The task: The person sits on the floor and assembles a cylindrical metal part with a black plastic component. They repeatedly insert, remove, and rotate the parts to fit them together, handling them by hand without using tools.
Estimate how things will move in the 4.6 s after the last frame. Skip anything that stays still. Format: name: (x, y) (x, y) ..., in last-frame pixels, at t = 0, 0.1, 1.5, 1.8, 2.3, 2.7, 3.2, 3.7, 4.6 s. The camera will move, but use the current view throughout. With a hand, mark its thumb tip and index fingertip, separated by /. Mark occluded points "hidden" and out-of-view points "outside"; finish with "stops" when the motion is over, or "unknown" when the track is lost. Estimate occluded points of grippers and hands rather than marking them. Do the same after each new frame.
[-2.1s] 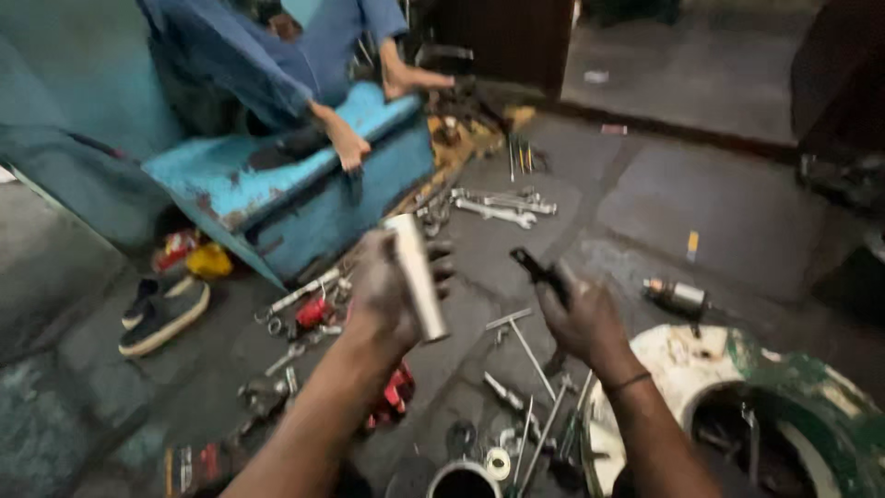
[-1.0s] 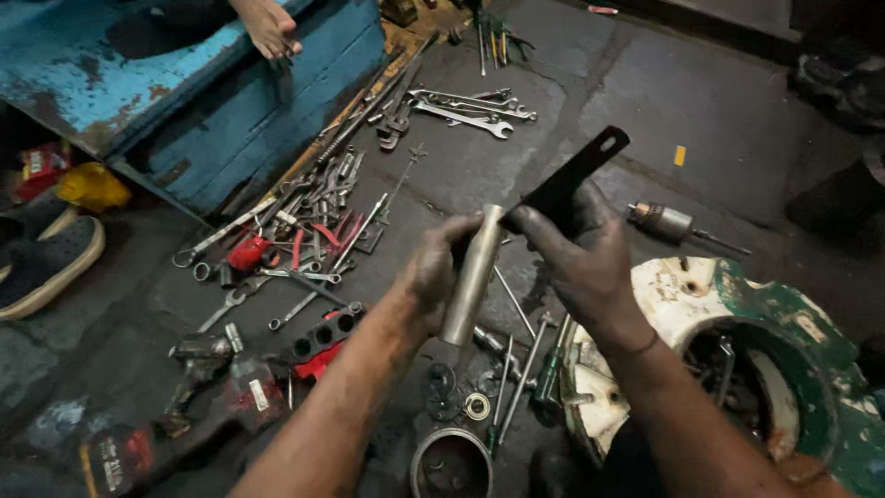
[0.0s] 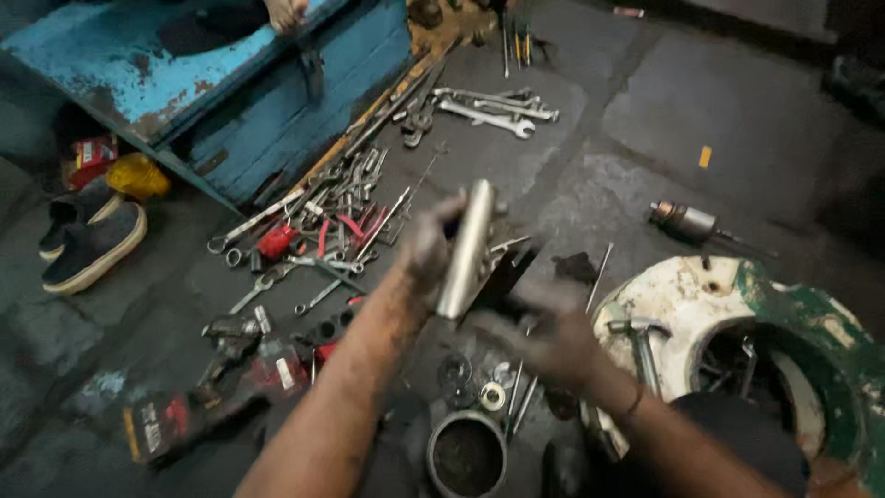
silver metal tube: (467, 249) (457, 241) (511, 235) (484, 220) (490, 258) (481, 250) (500, 249) (513, 244) (501, 271)
flat black blade with a hole: (505, 281) (594, 199) (610, 200) (567, 218) (592, 236) (580, 242) (600, 212) (550, 240) (567, 213)
left hand: (462, 189)/(507, 211) (440, 182)/(480, 195) (526, 257)/(510, 221) (487, 240)/(474, 210) (530, 258)/(480, 240) (527, 249)/(491, 245) (528, 248)/(509, 234) (524, 261)/(528, 215) (528, 272)/(511, 260)
right hand: (485, 295)/(481, 270) (545, 240)/(543, 231) (579, 233)/(571, 221) (566, 230)/(541, 235) (569, 229)/(554, 218) (572, 254)/(562, 237) (613, 214)/(610, 196) (559, 264)/(558, 232) (562, 242)/(559, 216)

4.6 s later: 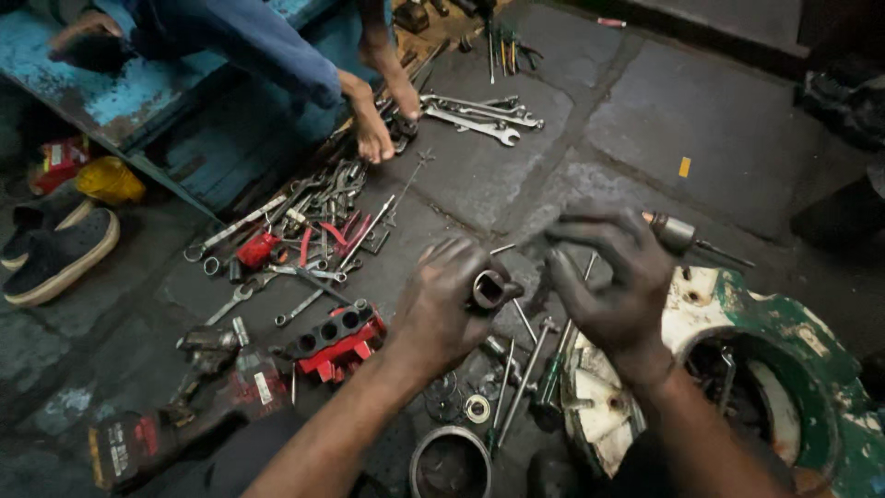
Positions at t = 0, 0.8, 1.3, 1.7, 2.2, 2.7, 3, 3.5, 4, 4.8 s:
silver metal tube: (487, 289) (475, 289) (475, 290) (481, 297) (475, 290) (479, 292) (479, 289) (477, 288) (473, 284) (465, 277)
flat black blade with a hole: (553, 232) (521, 268) (507, 298) (527, 270) (498, 306) (579, 201) (572, 208) (502, 294) (549, 245) (581, 210)
left hand: (513, 291)/(496, 278) (512, 290)/(487, 272) (509, 310)/(486, 282) (507, 298)/(486, 280) (508, 302)/(492, 279) (513, 290)/(485, 279) (514, 290)/(487, 274) (502, 287)/(488, 270) (512, 287)/(482, 272) (511, 274)/(484, 263)
right hand: (548, 262)/(545, 236) (525, 272)/(521, 268) (520, 297)/(527, 281) (531, 269)/(534, 259) (505, 309)/(509, 298) (531, 258)/(535, 255) (579, 245)/(575, 245) (524, 279)/(535, 255) (537, 235)/(540, 218) (588, 208)/(585, 203)

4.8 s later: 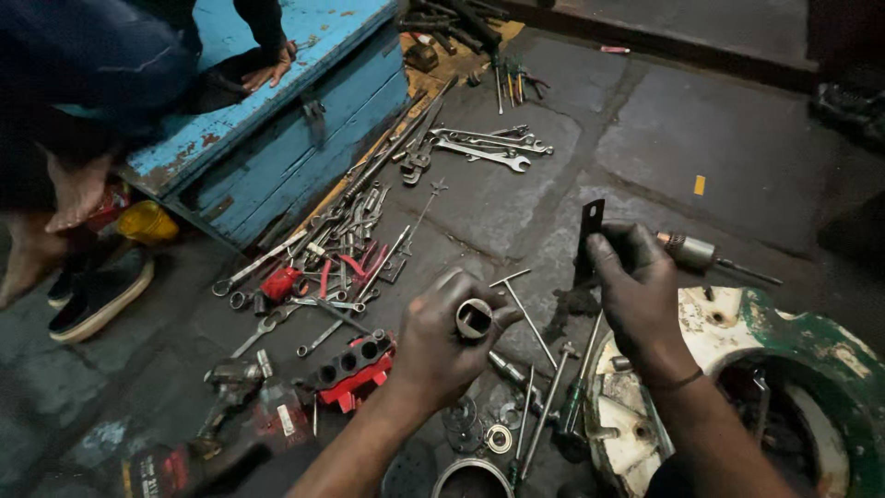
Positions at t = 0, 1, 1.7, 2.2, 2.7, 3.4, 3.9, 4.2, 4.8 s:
silver metal tube: (473, 318) (480, 320) (472, 334) (475, 334) (475, 327) (475, 328) (476, 330) (472, 326) (448, 327)
flat black blade with a hole: (588, 245) (575, 289) (562, 269) (502, 324) (579, 251) (544, 271) (528, 292) (518, 300) (573, 259)
left hand: (518, 314)/(491, 305) (515, 324)/(483, 311) (492, 318)/(465, 324) (501, 328)/(468, 324) (499, 319)/(472, 314) (494, 319)/(468, 316) (494, 326)/(469, 317) (492, 322)/(469, 311) (475, 316)/(443, 319)
right hand: (595, 243)/(591, 237) (562, 299)/(557, 285) (541, 286)/(539, 271) (511, 337)/(508, 327) (564, 277)/(566, 265) (541, 278)/(539, 266) (537, 307)/(530, 298) (515, 302)/(504, 302) (593, 246)/(582, 250)

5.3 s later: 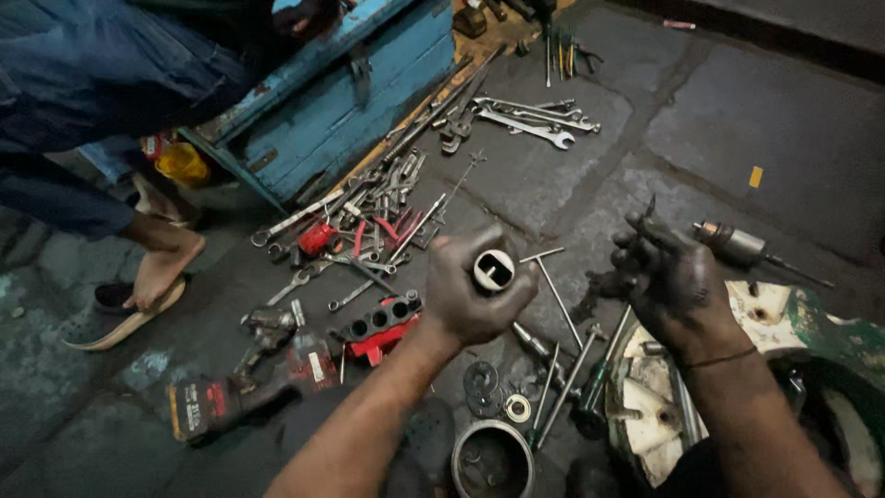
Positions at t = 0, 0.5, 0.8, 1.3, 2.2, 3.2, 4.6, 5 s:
silver metal tube: (492, 271) (475, 254) (461, 249) (485, 228) (507, 291) (496, 272) (498, 271) (490, 268)
flat black blade with a hole: (640, 232) (617, 236) (616, 242) (587, 224) (533, 273) (578, 252) (524, 266) (555, 255)
left hand: (534, 268)/(506, 273) (517, 251)/(499, 267) (504, 240)/(485, 261) (513, 235)/(505, 207) (536, 293)/(520, 267) (533, 274)/(514, 267) (533, 273)/(531, 249) (521, 260)/(514, 251)
right hand: (647, 227)/(630, 224) (624, 243)/(612, 235) (624, 229)/(613, 226) (592, 239)/(586, 222) (533, 299)/(537, 243) (589, 252)/(589, 213) (536, 286)/(539, 250) (572, 275)/(571, 232)

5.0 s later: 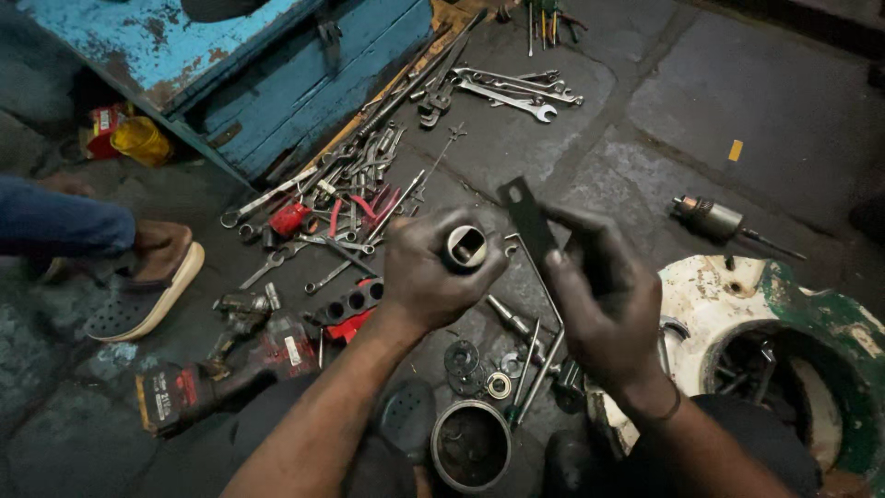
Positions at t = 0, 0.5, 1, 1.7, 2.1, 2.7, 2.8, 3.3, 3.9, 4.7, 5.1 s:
silver metal tube: (466, 248) (480, 265) (476, 257) (469, 246) (475, 247) (269, 229) (263, 244) (0, 285) (550, 211) (478, 233) (497, 245)
flat black blade with a hole: (534, 232) (500, 247) (495, 248) (569, 215) (520, 258) (637, 190) (643, 189) (659, 193) (669, 209) (517, 211) (594, 191)
left hand: (499, 238)/(491, 229) (522, 265)/(506, 251) (516, 259)/(503, 245) (511, 237)/(489, 241) (515, 245)/(498, 232) (296, 186)/(168, 157) (280, 196)/(194, 184) unknown
right hand: (552, 253)/(551, 207) (523, 276)/(523, 229) (515, 271)/(516, 226) (570, 230)/(583, 210) (512, 304)/(516, 285) (622, 185)/(631, 173) (622, 184)/(632, 172) (640, 194)/(646, 197) (644, 208)/(645, 189) (516, 225)/(515, 203) (575, 222)/(575, 204)

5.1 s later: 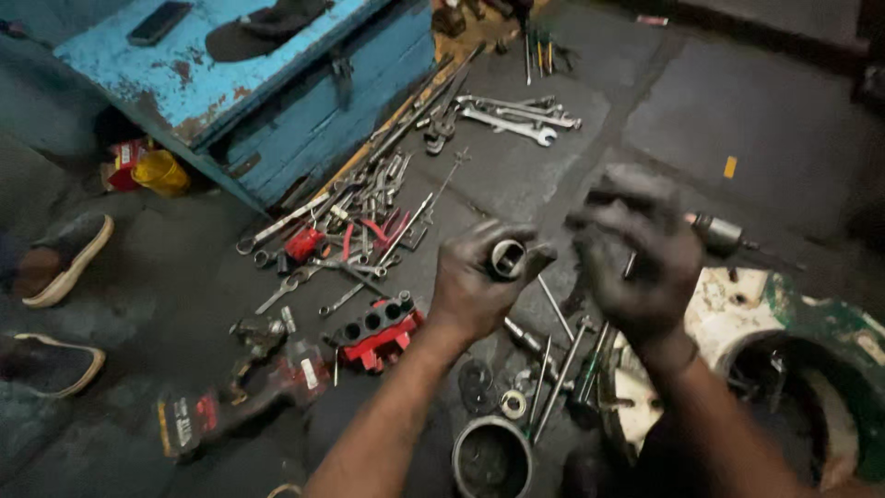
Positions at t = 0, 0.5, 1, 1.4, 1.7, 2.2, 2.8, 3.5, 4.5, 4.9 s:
silver metal tube: (507, 259) (533, 248) (542, 248) (538, 255) (535, 258) (531, 256) (530, 259) (535, 270) (535, 262) (546, 249)
flat black blade with a hole: (597, 205) (575, 241) (584, 231) (570, 254) (574, 240) (577, 244) (570, 254) (585, 224) (615, 204) (631, 203)
left hand: (531, 264)/(533, 234) (569, 248)/(566, 220) (570, 246)/(572, 216) (568, 252)/(566, 223) (565, 252)/(561, 222) (570, 260)/(562, 222) (551, 258)/(559, 219) (556, 258)/(562, 234) (554, 257)/(552, 233) (569, 246)/(567, 224)
right hand: (581, 234)/(581, 217) (588, 246)/(579, 221) (609, 219)/(605, 205) (585, 237)/(581, 232) (585, 248)/(581, 236) (588, 265)/(598, 247) (577, 273)/(576, 274) (594, 224)/(587, 222) (609, 210)/(607, 196) (624, 207)/(630, 193)

